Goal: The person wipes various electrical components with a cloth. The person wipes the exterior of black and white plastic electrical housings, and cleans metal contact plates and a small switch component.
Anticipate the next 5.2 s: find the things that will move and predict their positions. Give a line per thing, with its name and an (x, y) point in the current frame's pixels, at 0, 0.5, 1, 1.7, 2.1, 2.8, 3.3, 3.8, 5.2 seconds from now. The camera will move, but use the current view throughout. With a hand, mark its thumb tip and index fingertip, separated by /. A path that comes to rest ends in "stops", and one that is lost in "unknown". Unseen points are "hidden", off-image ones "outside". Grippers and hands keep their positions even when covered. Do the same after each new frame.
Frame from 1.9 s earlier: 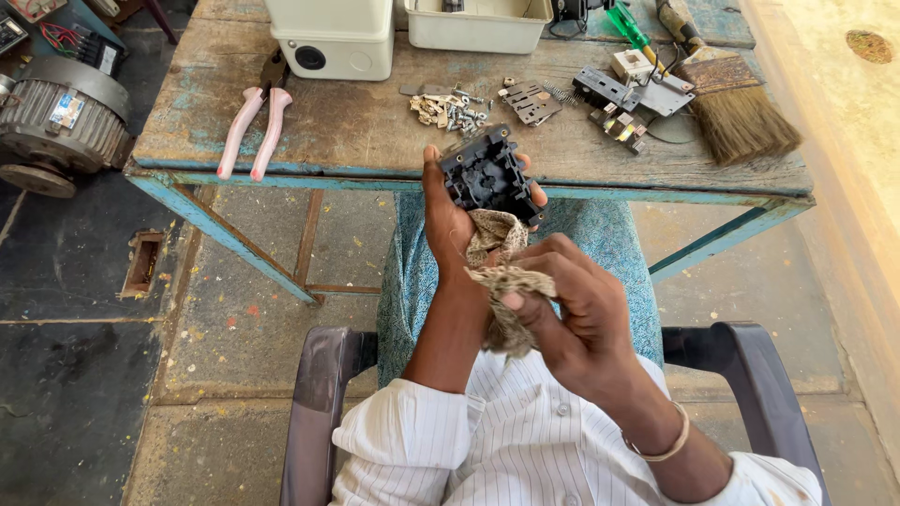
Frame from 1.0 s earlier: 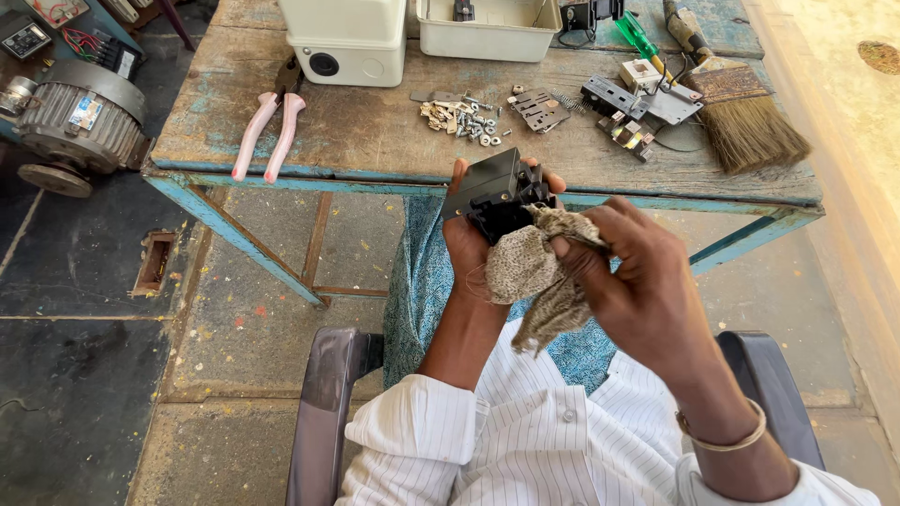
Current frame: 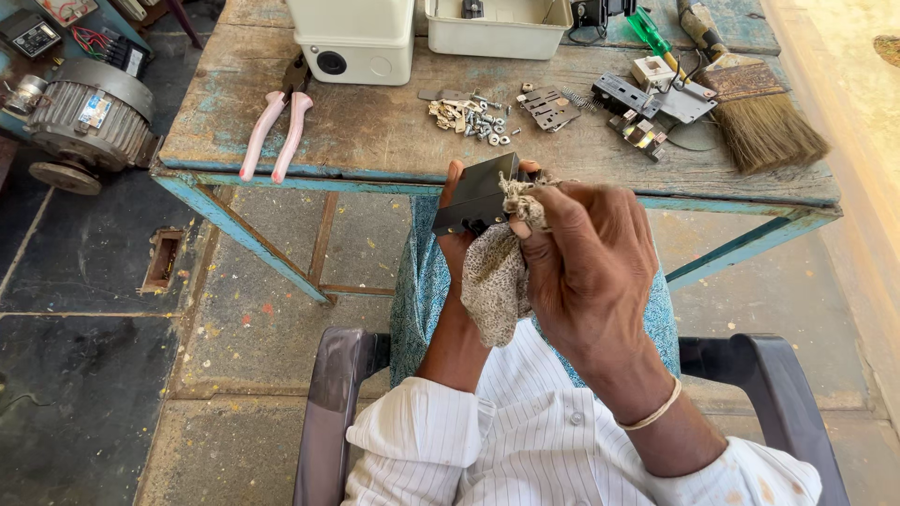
black plastic contactor housing: (481, 197) (487, 198) (488, 198) (502, 217) (493, 210) (506, 207) (532, 185) (539, 178) (548, 178)
dirty beige cloth rag: (498, 270) (500, 268) (503, 279) (595, 295) (553, 305) (558, 340) (583, 278) (569, 269) (612, 302)
left hand: (451, 166)/(525, 172) (449, 170)/(514, 163) (457, 167)/(537, 174) (458, 163)/(533, 170) (452, 155)/(525, 163) (460, 156)/(536, 164) (516, 164)/(530, 151) (557, 165)/(536, 165) (584, 171)/(529, 166)
right hand: (516, 217)/(548, 186) (541, 205)/(557, 183) (524, 224)/(536, 190) (598, 239)/(589, 216) (551, 261)/(544, 231) (546, 295)/(538, 278) (581, 215)/(579, 204) (537, 245)/(538, 221) (575, 238)/(582, 220)

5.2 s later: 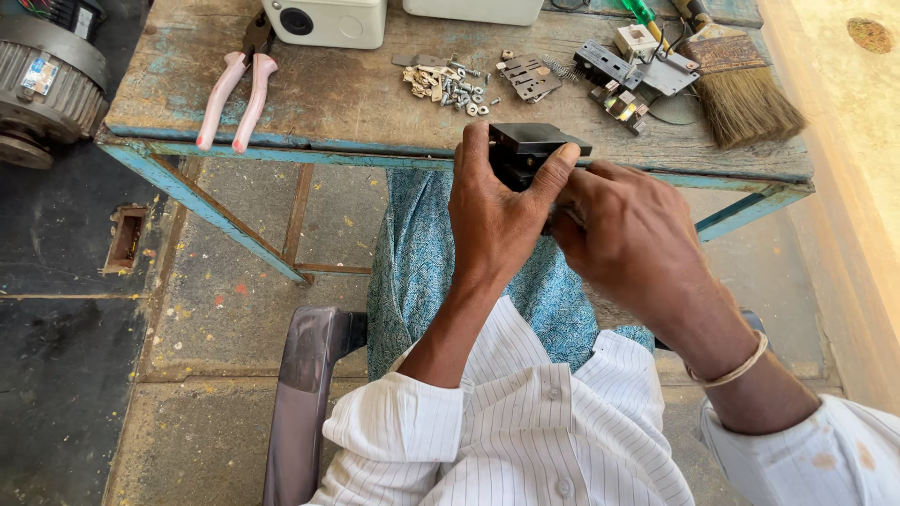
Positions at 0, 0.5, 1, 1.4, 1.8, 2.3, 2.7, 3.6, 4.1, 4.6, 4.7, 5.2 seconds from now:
black plastic contactor housing: (534, 155) (523, 167) (511, 160) (523, 167) (530, 176) (523, 176) (515, 172) (436, 53) (552, 6) (513, 44) (485, 56) (394, 72)
dirty beige cloth rag: (598, 288) (567, 234) (542, 255) (545, 248) (551, 242) (553, 263) (541, 249) (646, 198) (762, 27) outside outside outside
left hand: (574, 148)/(515, 141) (482, 124)/(494, 122) (497, 128)/(497, 143) (512, 125)/(510, 143) (512, 134)/(519, 149) (498, 123)/(508, 150) (494, 124)/(502, 147) (466, 29)/(423, 21) (562, 35)/outside (522, 67)/(509, 11) (500, 76)/(489, 28) (412, 84)/(387, 37)
right hand: (562, 220)/(569, 200) (558, 175)/(575, 159) (538, 159)/(546, 150) (551, 170)/(544, 145) (553, 179)/(551, 159) (547, 182)/(545, 160) (552, 172)/(556, 154) (689, 95)/(682, 123) outside outside outside outside

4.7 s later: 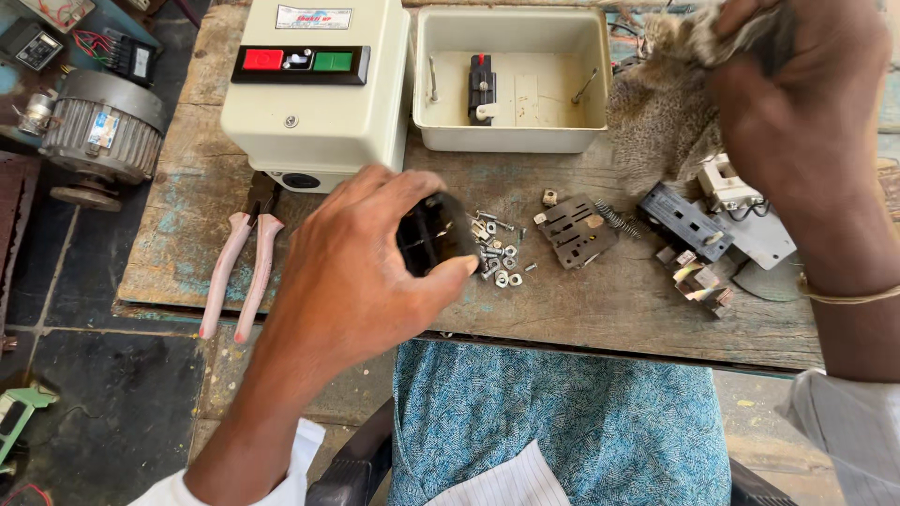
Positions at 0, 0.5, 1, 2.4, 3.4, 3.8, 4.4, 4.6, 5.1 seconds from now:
black plastic contactor housing: (433, 235) (325, 245) (320, 249) (377, 285) (602, 217) (585, 234) stops
dirty beige cloth rag: (668, 105) (563, 77) (532, 103) (567, 91) (567, 91) (567, 91) (601, 80) (570, 97) (571, 100)
white square coil with wires: (726, 183) (726, 183) (726, 183) (726, 183) (667, 101) (581, 81) (548, 98) (549, 92) (554, 104)
left hand: (454, 267)/(435, 195) (350, 260)/(313, 201) (348, 252)/(314, 198) (410, 305)/(375, 208) (634, 225)/(602, 144) (552, 127)/(545, 88) (540, 141)/(535, 104) (556, 135)/(548, 90) (570, 139)/(572, 97)
right hand: (742, 66)/(729, 56) (574, 107)/(556, 88) (535, 135)/(557, 102) (596, 239)/(634, 187) (688, 125)/(708, 114) (604, 164)/(613, 146) (622, 82)/(632, 92) (574, 126)/(597, 120) (582, 98)/(612, 95)

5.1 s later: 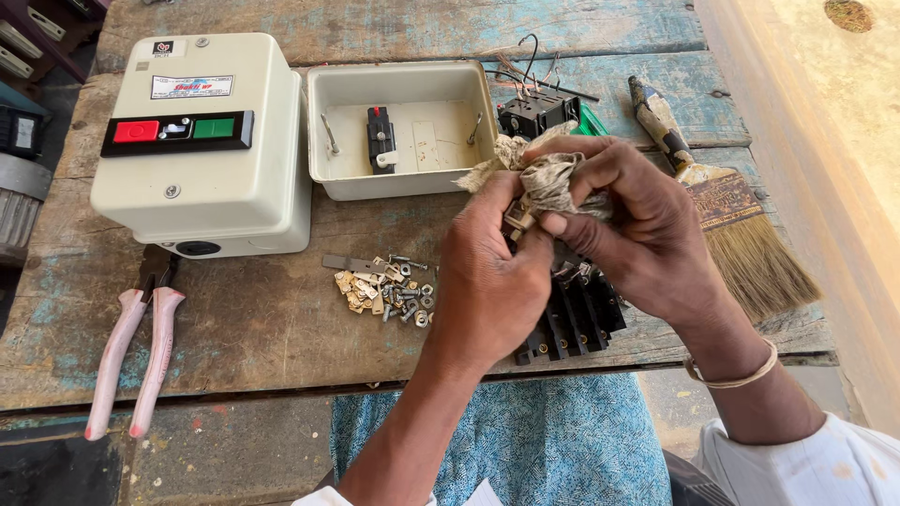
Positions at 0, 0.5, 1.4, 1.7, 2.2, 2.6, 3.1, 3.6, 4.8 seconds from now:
dirty beige cloth rag: (548, 180) (554, 188) (585, 176) (580, 181) (595, 205) (558, 241) (558, 249) (538, 261) (528, 296)
white square coil with wires: (520, 211) (518, 221) (549, 223) (546, 231) (533, 211) (515, 216) (492, 213) (506, 202) (484, 192)
left hand: (548, 220)/(550, 176) (549, 227)/(533, 213) (549, 243)/(538, 214) (547, 243)/(539, 217) (549, 242)/(536, 211) (545, 233)/(537, 198) (507, 225)/(493, 202) (484, 216)/(499, 174) (441, 202)/(481, 172)
right hand: (558, 184)/(590, 179) (593, 170)/(587, 159) (560, 175)/(571, 172) (548, 172)/(561, 167) (605, 132)/(589, 141) (564, 201)/(545, 172) (549, 192)/(525, 189) (532, 243)/(528, 229) (521, 236)/(529, 220)

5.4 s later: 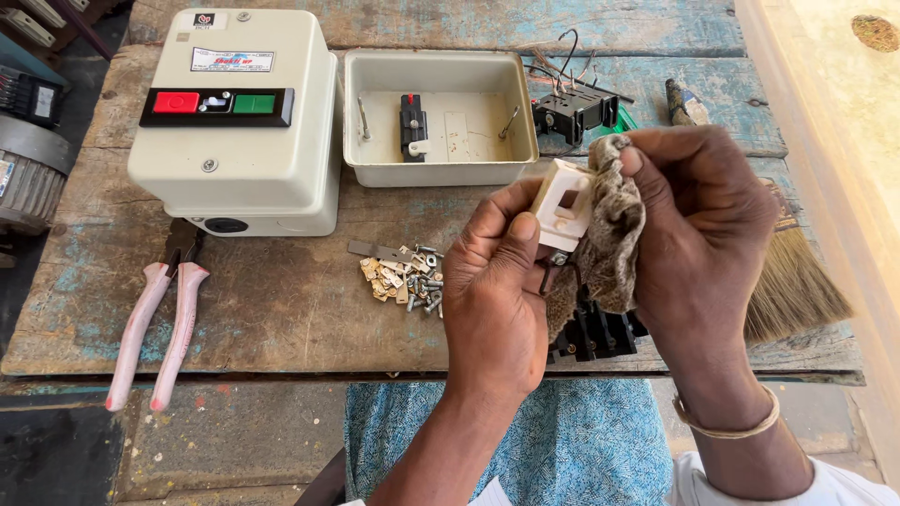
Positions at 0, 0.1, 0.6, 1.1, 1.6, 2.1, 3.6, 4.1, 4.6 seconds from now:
dirty beige cloth rag: (607, 232) (594, 264) (614, 247) (595, 293) (576, 285) (539, 297) (563, 277) (568, 279) (555, 279)
white square coil with wires: (565, 204) (553, 221) (557, 231) (572, 233) (549, 209) (535, 228) (519, 233) (520, 226) (512, 199)
left hand: (517, 213)/(543, 189) (511, 217)/(538, 201) (514, 217)/(549, 205) (527, 215)/(544, 215) (548, 224)/(558, 185) (505, 238)/(536, 219) (493, 235)/(528, 206) (490, 228)/(519, 202) (479, 207)/(505, 195)
right hand: (616, 176)/(619, 174) (619, 191)/(617, 180) (626, 160)/(615, 149) (598, 258)/(575, 224) (583, 254)/(592, 229) (542, 264)/(551, 240) (551, 229)/(562, 204) (567, 223)/(576, 203) (560, 256)/(568, 228)

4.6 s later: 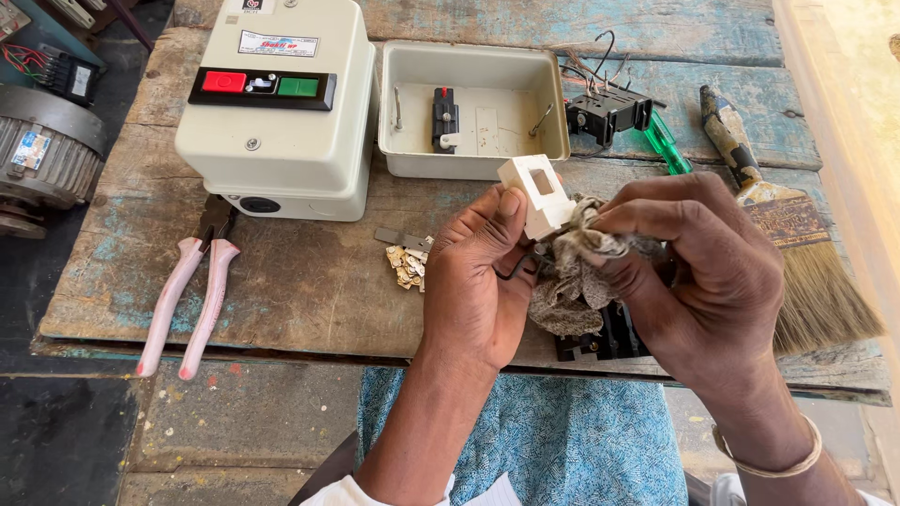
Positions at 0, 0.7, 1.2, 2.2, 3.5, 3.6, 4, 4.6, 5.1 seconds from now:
dirty beige cloth rag: (579, 274) (591, 263) (581, 296) (600, 255) (606, 273) (601, 277) (587, 293) (604, 286) (609, 283)
white square coil with wires: (537, 194) (533, 200) (527, 210) (543, 215) (574, 211) (570, 212) (576, 213) (587, 224) (613, 207)
left hand: (504, 201)/(530, 190) (512, 195)/(533, 192) (512, 200)/(523, 197) (505, 195)/(548, 177) (557, 221)/(557, 179) (560, 222)/(559, 184) (576, 232)/(563, 198) (589, 245)/(574, 216) (621, 235)/(604, 203)
right hand: (585, 251)/(594, 223) (600, 220)/(599, 193) (574, 248)/(573, 219) (587, 224)/(588, 212) (591, 226)/(600, 201) (597, 238)/(599, 208) (609, 223)/(613, 198) (616, 231)/(668, 178) (633, 235)/(622, 173)

